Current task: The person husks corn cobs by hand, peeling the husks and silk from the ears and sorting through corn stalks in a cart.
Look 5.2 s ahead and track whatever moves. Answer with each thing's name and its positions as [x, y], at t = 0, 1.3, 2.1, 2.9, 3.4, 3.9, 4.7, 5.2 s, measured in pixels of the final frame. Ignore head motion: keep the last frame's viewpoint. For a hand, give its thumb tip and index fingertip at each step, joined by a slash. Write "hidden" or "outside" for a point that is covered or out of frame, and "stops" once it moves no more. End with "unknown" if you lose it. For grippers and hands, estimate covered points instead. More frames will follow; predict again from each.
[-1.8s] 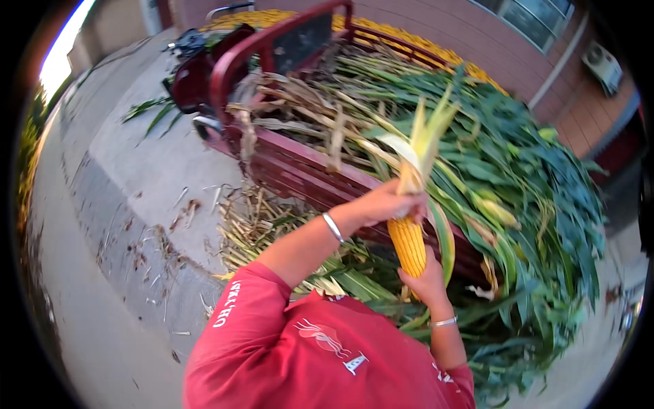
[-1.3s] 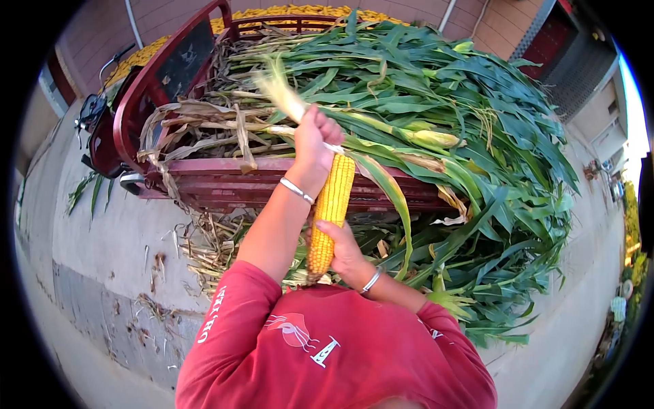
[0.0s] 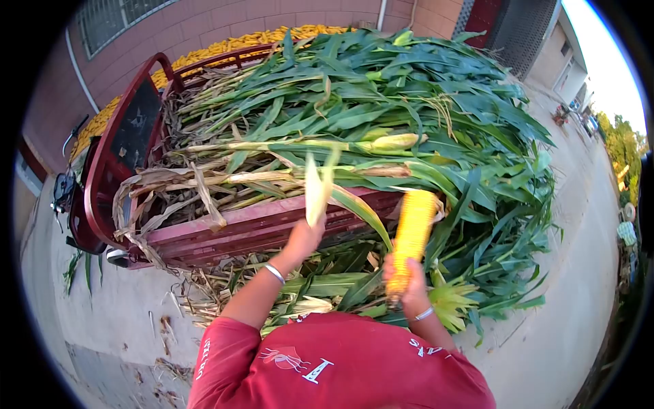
left hand: [329, 219]/[327, 234] [212, 66]/[227, 64] [335, 259]/[331, 258] [304, 296]/[304, 299] [311, 334]/[311, 334] [308, 334]/[307, 334] stops
right hand: [411, 259]/[398, 243] [412, 289]/[407, 288] [390, 281]/[392, 273] [334, 266]/[330, 257] [320, 273]/[316, 267] [309, 266]/[306, 260] [311, 260]/[307, 252] [314, 259]/[310, 253]

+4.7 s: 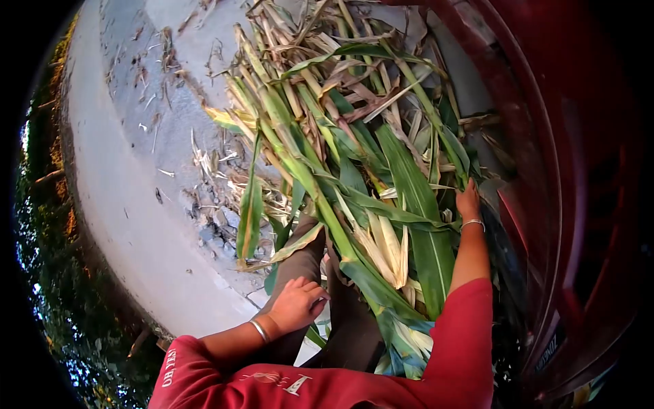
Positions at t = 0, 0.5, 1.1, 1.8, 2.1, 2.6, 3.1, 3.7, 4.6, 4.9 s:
leafy green corn stalk: [463, 176] [461, 175] [427, 261] outside outside outside outside hidden hidden hidden
left hand: [322, 303]/[326, 298] [320, 302]/[324, 296] [380, 369]/[400, 364] unknown
right hand: [461, 191]/[472, 178] [459, 190]/[468, 179] [439, 287]/[445, 274] [464, 394]/[456, 380] [489, 396]/[489, 383] outside unknown

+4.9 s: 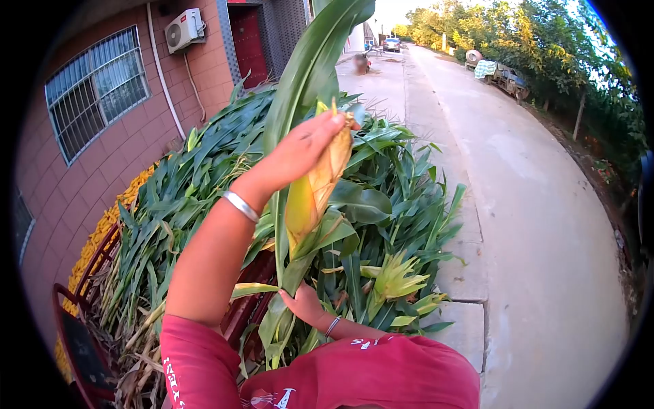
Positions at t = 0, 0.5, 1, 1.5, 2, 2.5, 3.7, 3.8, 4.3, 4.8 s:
leafy green corn stalk: [286, 271] [283, 289] [283, 291] [290, 273] [282, 255] [308, 268] [299, 226] [300, 231] [317, 254] [314, 227]
corn ear with brown tip: [319, 182] [291, 204] [297, 203] [306, 207] [314, 235] [306, 220] [247, 239] [253, 256] [334, 287] [343, 252]
left hand: [346, 121]/[355, 131] [261, 145]/[283, 158] [241, 150]/[249, 158] [257, 162]/[270, 166] [254, 201]/[268, 209] [302, 209]/[303, 205] [271, 237]/[272, 231] [279, 250]/[278, 245] [308, 277]/[307, 273] [304, 240]/[300, 227]
right hand: [283, 293]/[289, 281] [284, 307]/[288, 297] [288, 322]/[293, 312] [280, 207]/[301, 178] [305, 226]/[319, 206] [279, 228]/[308, 184] [236, 252]/[241, 229] [239, 251]/[245, 236] [384, 235]/[394, 225] [333, 284]/[328, 236]

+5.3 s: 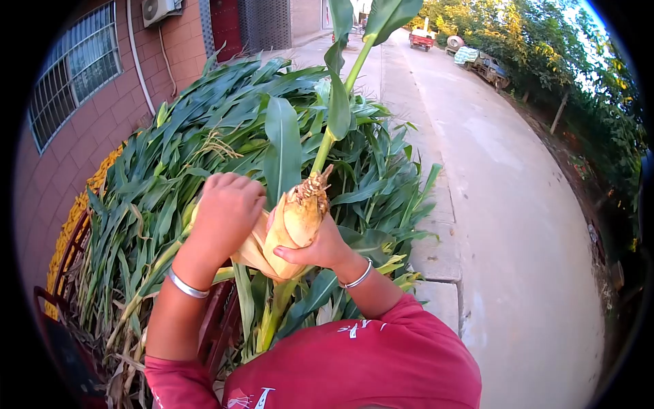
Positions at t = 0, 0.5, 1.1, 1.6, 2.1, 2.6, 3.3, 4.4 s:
leafy green corn stalk: [317, 172] [318, 212] [331, 190] [322, 179] [331, 199] [322, 186] [309, 203] [289, 220]
corn ear with brown tip: [298, 223] [279, 231] [316, 225] [296, 241] [289, 225] [290, 233] [282, 229] [266, 272]
left hand: [267, 197]/[264, 189] [280, 232]/[278, 217] [287, 251]/[284, 243] [302, 231]/[294, 203] [288, 216]/[272, 201] [272, 259]/[261, 255] [271, 316]/[273, 320] [261, 248]/[263, 239]
right hand: [280, 253]/[279, 217] [265, 264]/[269, 217] [287, 255]/[289, 216] [286, 254]/[290, 215] [274, 243]/[284, 201] [281, 255]/[284, 207] [270, 199]/[271, 196] [267, 264]/[266, 206]

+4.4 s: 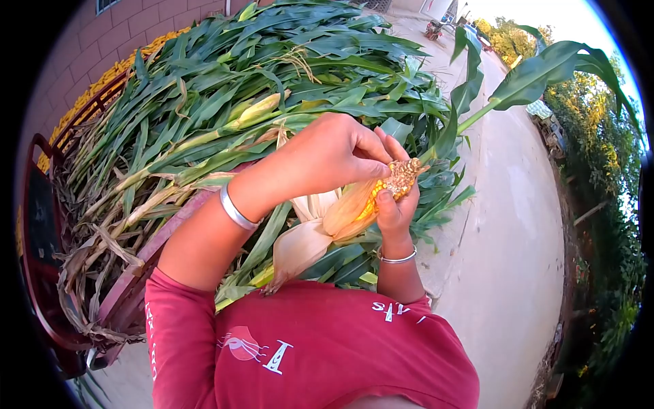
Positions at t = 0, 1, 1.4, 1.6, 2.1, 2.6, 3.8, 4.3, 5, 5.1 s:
leafy green corn stalk: [421, 162] [418, 166] [420, 168] [421, 172] [424, 179] [426, 195] [392, 169] [376, 182] [378, 171] [374, 166]
corn ear with brown tip: [368, 199] [375, 208] [376, 211] [379, 214] [380, 217] [377, 216] [346, 195] [334, 196] [330, 180] [327, 180]
left hand: [382, 172]/[384, 164] [374, 186]/[384, 175] [377, 193]/[378, 184] [378, 189]/[373, 182] [359, 180]/[355, 177] [371, 182]/[383, 192] [299, 193]/[291, 163] [332, 223]/[331, 182] [333, 208]/[327, 171] [330, 202]/[324, 170]
right hand: [384, 191]/[392, 136] [388, 209]/[397, 147] [384, 214]/[396, 150] [382, 217]/[398, 154] [387, 221]/[395, 171] [371, 215]/[392, 177] [327, 199]/[348, 175] [361, 194]/[348, 170] [363, 162]/[350, 153] [361, 160]/[348, 151]

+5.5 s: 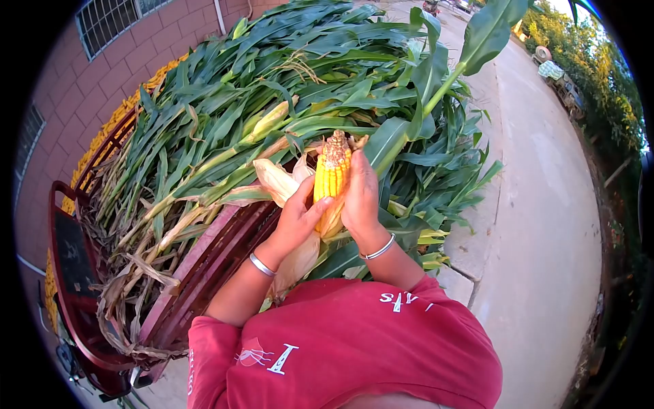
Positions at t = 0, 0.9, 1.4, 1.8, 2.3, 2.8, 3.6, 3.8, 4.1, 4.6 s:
leafy green corn stalk: [382, 169] [322, 200] [336, 180] [351, 164] [394, 155] [426, 165] [423, 175] [407, 202] [384, 225] [417, 198]
corn ear with brown tip: [331, 179] [263, 168] [295, 175] [313, 173] [369, 157] [400, 182] [397, 187] [386, 174] [336, 206] [361, 191]
left hand: [334, 199]/[329, 173] [257, 140]/[265, 147] [315, 173]/[295, 159] [339, 181]/[316, 164] [393, 170]/[370, 141] [424, 204]/[409, 171] [420, 188]/[406, 162] [404, 152]/[399, 162] [322, 164]/[343, 185] [375, 191]/[365, 172]
right hand: [361, 154]/[338, 142] [332, 233]/[331, 254] [311, 230]/[321, 196] [301, 228]/[310, 200] [340, 216]/[355, 187] [363, 229]/[376, 205] [360, 231]/[380, 204] [363, 232]/[377, 213] [357, 252]/[362, 245] [389, 225]/[389, 221]

